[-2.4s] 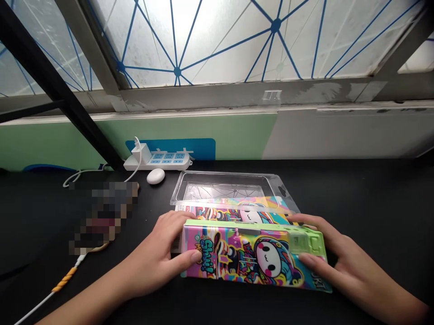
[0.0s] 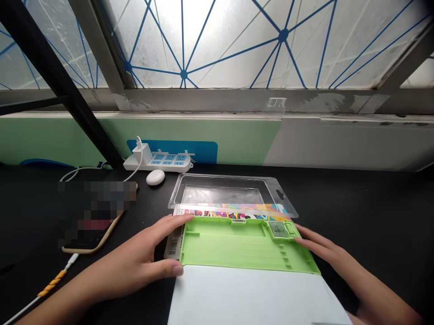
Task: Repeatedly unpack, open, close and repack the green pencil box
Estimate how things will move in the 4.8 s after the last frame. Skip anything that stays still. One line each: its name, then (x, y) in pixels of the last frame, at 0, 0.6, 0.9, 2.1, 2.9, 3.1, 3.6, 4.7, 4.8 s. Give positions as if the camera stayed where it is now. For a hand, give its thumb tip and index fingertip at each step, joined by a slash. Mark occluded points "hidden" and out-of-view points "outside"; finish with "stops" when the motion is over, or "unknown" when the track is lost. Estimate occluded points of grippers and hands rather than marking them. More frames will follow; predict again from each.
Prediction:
green pencil box with cartoon lids: (245, 246) (247, 245) (250, 215) (221, 186) (221, 186) (221, 186) (221, 186) (219, 195) (220, 196)
colorful printed backing card: (231, 215) (231, 215) (231, 215) (238, 232) (246, 252) (246, 253) (250, 272) (297, 214) (297, 215)
left hand: (179, 261)/(191, 215) (188, 269)/(193, 212) (200, 229)/(200, 186) (202, 205)/(198, 179) (194, 197)/(204, 183) (183, 196)/(201, 181) (178, 197)/(198, 182) (197, 207)/(215, 193) (193, 206)/(215, 194)
right hand: (317, 296)/(298, 244) (301, 274)/(299, 225) (304, 240)/(304, 196) (261, 282)/(236, 241) (257, 247)/(249, 218) (257, 238)/(257, 221) (254, 239)/(261, 235) (278, 190)/(281, 199) (279, 191)/(286, 203)

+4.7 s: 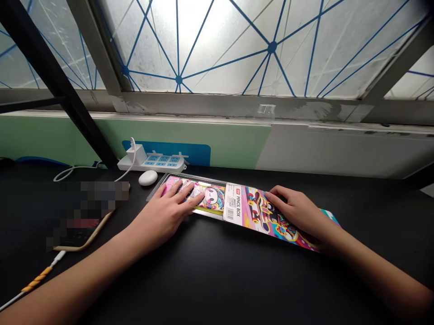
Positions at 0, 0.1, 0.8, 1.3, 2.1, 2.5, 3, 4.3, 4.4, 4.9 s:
green pencil box with cartoon lids: (207, 197) (207, 197) (205, 204) (206, 205) (209, 212) (210, 226) (207, 227) hidden hidden hidden
clear plastic blister tray: (210, 199) (211, 199) (210, 207) (211, 209) (214, 215) (214, 228) (208, 228) (132, 229) (132, 230) hidden
colorful printed backing card: (279, 217) (280, 217) (306, 224) (313, 228) (318, 238) (317, 240) (315, 245) (223, 233) stops
left hand: (186, 208)/(204, 195) (182, 206)/(204, 196) (176, 210)/(203, 202) (187, 215)/(210, 204) (189, 222)/(215, 212) (222, 261)/(230, 225) (159, 175)/(178, 176) (147, 167)/(169, 174) (146, 167)/(169, 173) (150, 170)/(173, 175)
right hand: (265, 193)/(268, 202) (266, 194)/(274, 206) (282, 195)/(301, 209) (259, 197)/(268, 210) (262, 197)/(276, 213) (259, 201)/(273, 216) (262, 214)/(268, 214) (187, 198)/(191, 177) (213, 192)/(217, 176) (274, 191)/(263, 196)

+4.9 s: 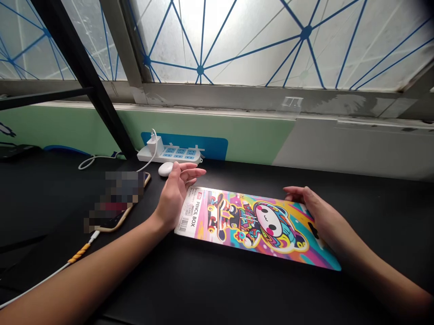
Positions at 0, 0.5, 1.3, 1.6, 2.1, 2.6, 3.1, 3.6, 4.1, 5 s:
green pencil box with cartoon lids: hidden hidden hidden (255, 189) (244, 207) (246, 216) (255, 211) (252, 213) hidden hidden
clear plastic blister tray: hidden hidden hidden (261, 189) (251, 209) (252, 219) (261, 212) (261, 215) hidden hidden
colorful printed backing card: (254, 224) (255, 222) (255, 219) (261, 210) (251, 224) (251, 231) (260, 197) (261, 207) (252, 213) (249, 212)
left hand: (177, 160)/(197, 167) (192, 171)/(197, 167) (200, 177)/(201, 175) (195, 168)/(203, 181) (214, 189)/(212, 187) (210, 231)/(228, 200) (220, 218)/(232, 180) (218, 218)/(211, 200) (220, 231)/(222, 205) (199, 185)/(194, 167)
right hand: (299, 187)/(284, 192) (284, 194)/(281, 197) (286, 206)/(290, 203) (300, 211)/(327, 210) (300, 236)/(308, 240) (287, 237)/(287, 218) (302, 227)/(303, 198) (303, 236)/(298, 221) (307, 257)/(283, 212) (292, 207)/(301, 212)

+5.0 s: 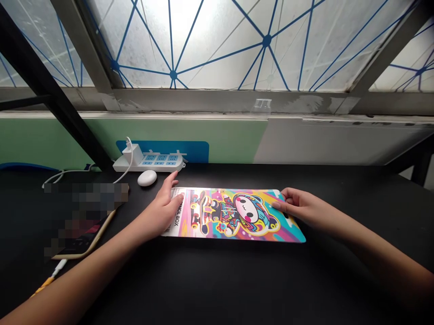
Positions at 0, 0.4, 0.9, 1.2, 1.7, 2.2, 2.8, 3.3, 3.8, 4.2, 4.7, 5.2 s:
green pencil box with cartoon lids: hidden hidden hidden hidden hidden (178, 204) (176, 192) (176, 192) (199, 199) (196, 193) (208, 192) (208, 192)
clear plastic blister tray: hidden hidden hidden hidden hidden (169, 206) (166, 194) (166, 194) (196, 197) (196, 193) (222, 197) (222, 197)
colorful printed backing card: (232, 213) (237, 217) (235, 215) (235, 214) (239, 211) (247, 208) (256, 203) (259, 201) (265, 197) (269, 195) (291, 197) (267, 212)
left hand: (181, 191)/(176, 172) (179, 192)/(179, 175) (179, 187)/(177, 176) (181, 190)/(182, 183) (184, 186)/(184, 180) (176, 183)/(177, 181) (211, 234)/(213, 193) (185, 211)/(201, 193) (181, 208)/(203, 192) (180, 201)/(201, 188) (187, 201)/(202, 187) (189, 203)/(199, 186)
right hand: (270, 203)/(280, 206) (277, 199)/(285, 205) (274, 196)/(289, 207) (272, 199)/(289, 211) (275, 201)/(284, 208) unknown

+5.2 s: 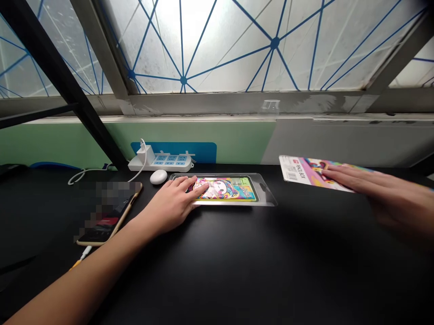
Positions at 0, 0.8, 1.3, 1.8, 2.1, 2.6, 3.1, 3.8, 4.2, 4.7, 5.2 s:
green pencil box with cartoon lids: (219, 190) (219, 190) (219, 190) (226, 193) (227, 192) (217, 197) (236, 249) (236, 242) (238, 246) (239, 230) (237, 234)
colorful printed backing card: (270, 211) (230, 235) (165, 255) stops
left hand: (198, 201)/(208, 186) (207, 209)/(215, 191) (204, 201)/(213, 192) (207, 199)/(206, 176) (202, 195)/(199, 170) (191, 201)/(198, 187) (184, 266)/(193, 238) (193, 259)/(187, 198) (192, 263)/(180, 195) (193, 242)/(191, 215) (196, 241)/(201, 219)

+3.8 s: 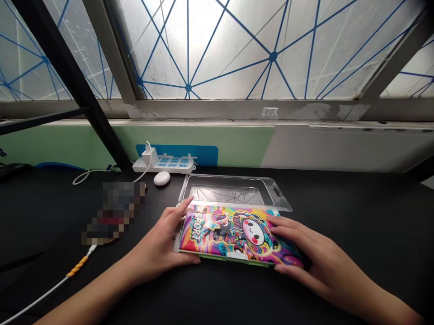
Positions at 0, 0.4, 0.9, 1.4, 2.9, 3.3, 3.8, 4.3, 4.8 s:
left hand: (195, 256)/(190, 198) (194, 261)/(184, 195) (196, 239)/(193, 214) (199, 238)/(203, 218) (194, 261)/(192, 204) (194, 259)/(190, 199) (197, 249)/(198, 204) (193, 252)/(194, 210) (181, 231)/(189, 206)
right hand: (282, 257)/(272, 230) (285, 211)/(286, 226) (290, 278)/(272, 224) (279, 236)/(276, 215) (246, 235)/(238, 223) (232, 219)/(233, 221) (239, 213)/(236, 215) outside/(265, 307) (297, 247)/(282, 226)

